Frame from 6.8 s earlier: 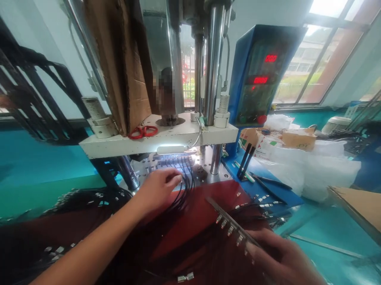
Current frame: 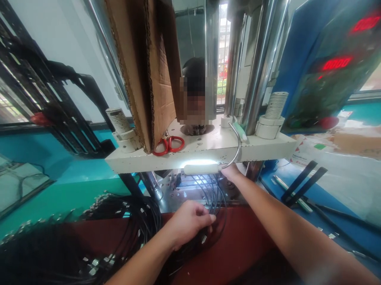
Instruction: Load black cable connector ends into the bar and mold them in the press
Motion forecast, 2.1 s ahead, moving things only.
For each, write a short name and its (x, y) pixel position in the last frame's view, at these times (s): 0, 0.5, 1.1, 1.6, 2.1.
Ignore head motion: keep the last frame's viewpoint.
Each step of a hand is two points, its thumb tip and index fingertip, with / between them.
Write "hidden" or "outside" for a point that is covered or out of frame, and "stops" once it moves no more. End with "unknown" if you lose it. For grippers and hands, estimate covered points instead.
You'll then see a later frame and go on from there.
black cable bunch with metal plugs: (210, 215) (211, 215) (200, 236) (201, 233) (203, 234)
left hand: (214, 217)/(213, 230) (186, 181)/(190, 179) (184, 177)/(188, 175) (185, 179)/(192, 174) (186, 180)/(191, 175)
right hand: (215, 158)/(217, 157) (219, 165)/(221, 166) (200, 185)/(199, 189) (200, 184)/(198, 185) (197, 183)/(195, 184)

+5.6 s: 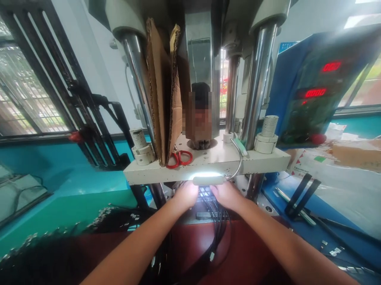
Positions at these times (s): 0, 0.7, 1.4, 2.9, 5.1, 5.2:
black cable bunch with metal plugs: (217, 226) (216, 227) (216, 225) (217, 249) stops
right hand: (211, 186)/(212, 184) (210, 184)/(210, 182) (209, 187)/(211, 186) (218, 211)/(213, 204) outside outside

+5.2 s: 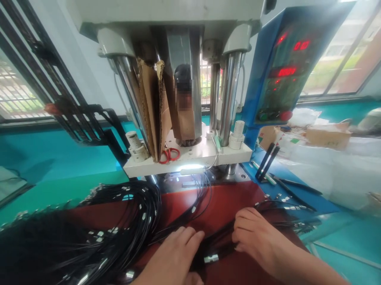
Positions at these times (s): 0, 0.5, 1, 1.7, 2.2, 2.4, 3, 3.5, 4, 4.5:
black cable bundle with silver connectors: (213, 244) (213, 232) (212, 230) (213, 232) (213, 232) (212, 229) (213, 232) (213, 233) (213, 236) (207, 218)
left hand: (196, 279)/(206, 235) (201, 235)/(203, 243) (201, 247)/(203, 247) (201, 247)/(201, 247) (202, 247)/(203, 247) (201, 246)/(203, 243) (201, 246)/(202, 245) (205, 257)/(205, 246) (201, 260)/(205, 257) (201, 233)/(202, 229)
right hand: (236, 241)/(234, 248) (227, 226)/(228, 233) (229, 223)/(232, 229) (233, 225)/(230, 227) (241, 228)/(230, 229) (240, 224)/(227, 225) (237, 229)/(232, 229) (239, 227)/(235, 228) (241, 229)/(235, 233) (247, 209)/(237, 202)

